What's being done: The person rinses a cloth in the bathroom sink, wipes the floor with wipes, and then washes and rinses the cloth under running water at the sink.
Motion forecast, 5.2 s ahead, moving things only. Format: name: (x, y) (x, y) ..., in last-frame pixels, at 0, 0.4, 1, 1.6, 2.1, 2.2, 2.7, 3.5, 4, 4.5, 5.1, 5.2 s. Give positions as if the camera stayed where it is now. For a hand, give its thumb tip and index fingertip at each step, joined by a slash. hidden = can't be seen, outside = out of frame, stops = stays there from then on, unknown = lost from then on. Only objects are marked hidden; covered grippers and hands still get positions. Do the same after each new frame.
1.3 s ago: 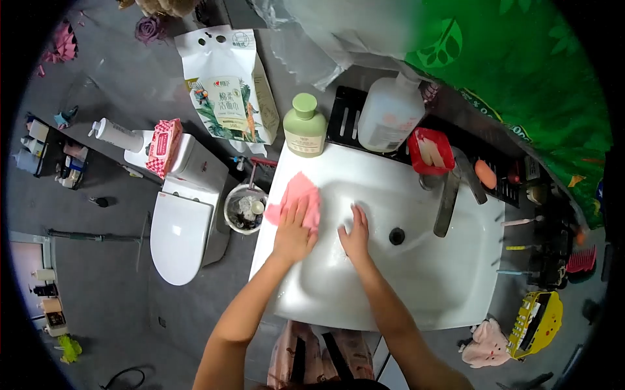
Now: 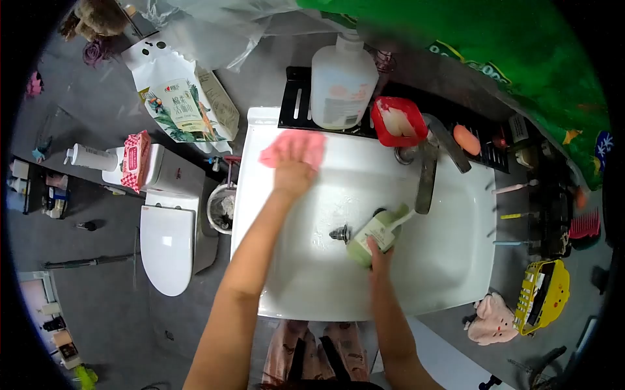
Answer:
pink cloth: (294, 151) (258, 161) (245, 223) (291, 165) (366, 159) (331, 158) (288, 248) (385, 235) (379, 225) (381, 238) (387, 236) (388, 239)
light green bottle: (375, 237) (334, 233) (266, 166) (260, 122) stops
metal drain stopper: (341, 234) (341, 234) (341, 234) (341, 234) (341, 234) (341, 234) (337, 228) (403, 253) (407, 249) (411, 244) stops
left hand: (311, 168)/(306, 163) (280, 176)/(271, 167) (266, 251)/(259, 241) (314, 184)/(306, 163) (370, 179)/(387, 164) (341, 181)/(357, 163) (309, 271)/(304, 252) (386, 228)/(387, 224) (354, 226)/(350, 220) (387, 234)/(386, 238) (390, 232)/(389, 233) (392, 231)/(392, 237)
right hand: (369, 240)/(382, 233) (327, 252)/(347, 233) (259, 188)/(286, 166) (351, 204)/(352, 201) (376, 228)/(380, 225) (374, 227)/(378, 222) (342, 232)/(338, 220) (399, 249)/(409, 242) (390, 227)/(389, 223) (386, 221)/(378, 225) (391, 230)/(379, 232) (391, 231)/(379, 234)

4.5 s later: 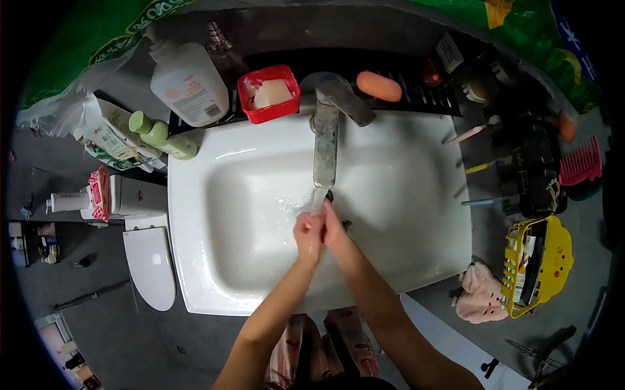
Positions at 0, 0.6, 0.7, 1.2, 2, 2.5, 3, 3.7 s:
pink cloth: (314, 220) (326, 217) (329, 219) (302, 230) (283, 224) (313, 224) (334, 223) (322, 220)
metal drain stopper: (346, 225) (346, 225) (346, 225) (338, 217) (320, 195) stops
left hand: (317, 215)/(316, 220) (325, 213)/(329, 213) (327, 211)/(331, 217) (297, 215)/(302, 221) (288, 212)/(293, 212) (298, 214)/(298, 208) (313, 206)/(329, 204) (308, 212)/(315, 208)
right hand: (320, 201)/(311, 206) (331, 209)/(319, 213) (332, 211)/(320, 216) (333, 219)/(339, 210) (314, 203)/(318, 189) (326, 214)/(326, 212) (332, 219)/(329, 213) (321, 220)/(326, 217)

